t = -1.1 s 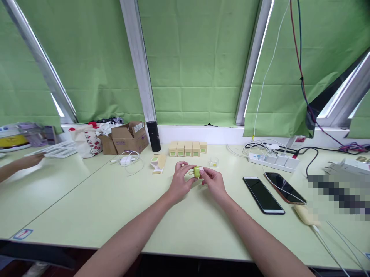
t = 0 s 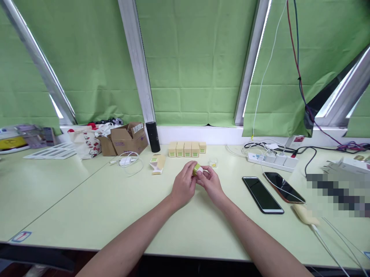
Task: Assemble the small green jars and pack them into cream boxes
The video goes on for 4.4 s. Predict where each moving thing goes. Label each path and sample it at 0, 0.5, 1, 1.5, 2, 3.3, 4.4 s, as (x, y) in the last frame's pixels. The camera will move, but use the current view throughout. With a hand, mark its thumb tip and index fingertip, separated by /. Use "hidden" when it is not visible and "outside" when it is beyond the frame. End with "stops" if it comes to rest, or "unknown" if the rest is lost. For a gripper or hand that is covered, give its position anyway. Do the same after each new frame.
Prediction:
right hand: (198, 171)/(200, 170) (198, 176)/(194, 168) (200, 176)/(192, 168) (199, 176)/(192, 168) (202, 177)/(194, 170) (200, 177)/(199, 165) (203, 167)/(200, 172)

